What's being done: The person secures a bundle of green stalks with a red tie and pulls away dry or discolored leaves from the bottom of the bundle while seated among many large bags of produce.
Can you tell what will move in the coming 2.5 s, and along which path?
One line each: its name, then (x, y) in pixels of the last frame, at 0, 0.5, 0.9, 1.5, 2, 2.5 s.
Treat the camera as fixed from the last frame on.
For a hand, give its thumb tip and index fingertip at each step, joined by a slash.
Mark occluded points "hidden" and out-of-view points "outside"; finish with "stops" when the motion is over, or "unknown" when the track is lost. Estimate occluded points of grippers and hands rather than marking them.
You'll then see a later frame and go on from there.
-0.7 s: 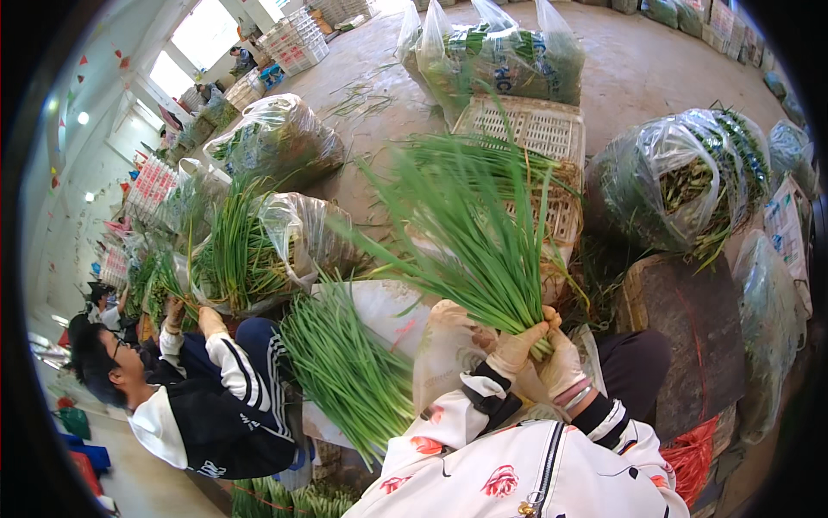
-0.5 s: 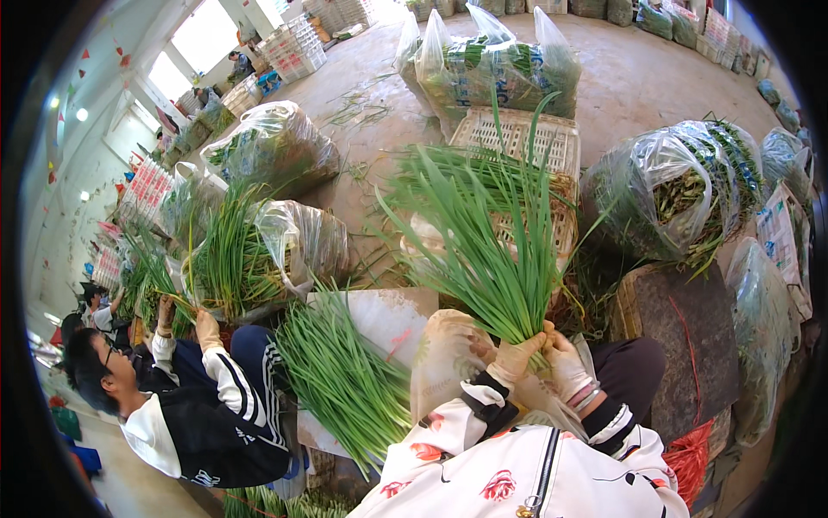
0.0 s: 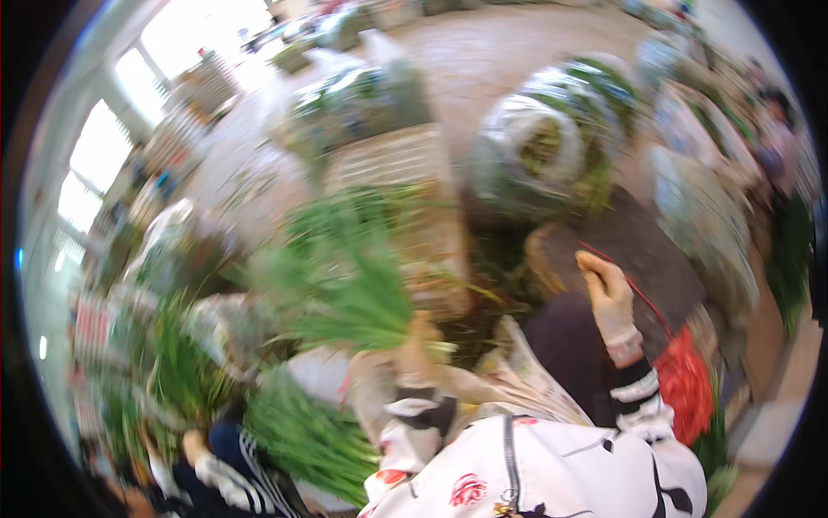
bundle of green stalks: (347, 295) (657, 179) (641, 263) stops
thin yellowed leaf: hidden hidden hidden (683, 266) (686, 263) (684, 249)
left hand: (421, 311)/(426, 315) (616, 263)/(602, 217) (614, 325)/(601, 272) (625, 332)/(627, 289) (625, 330)/(634, 297) (624, 332)/(631, 297)
right hand: (595, 277)/(593, 261) (630, 317)/(645, 295) (632, 320)/(641, 302) (666, 290)/(670, 287) (660, 292)/(676, 278) (690, 251)/(686, 258)

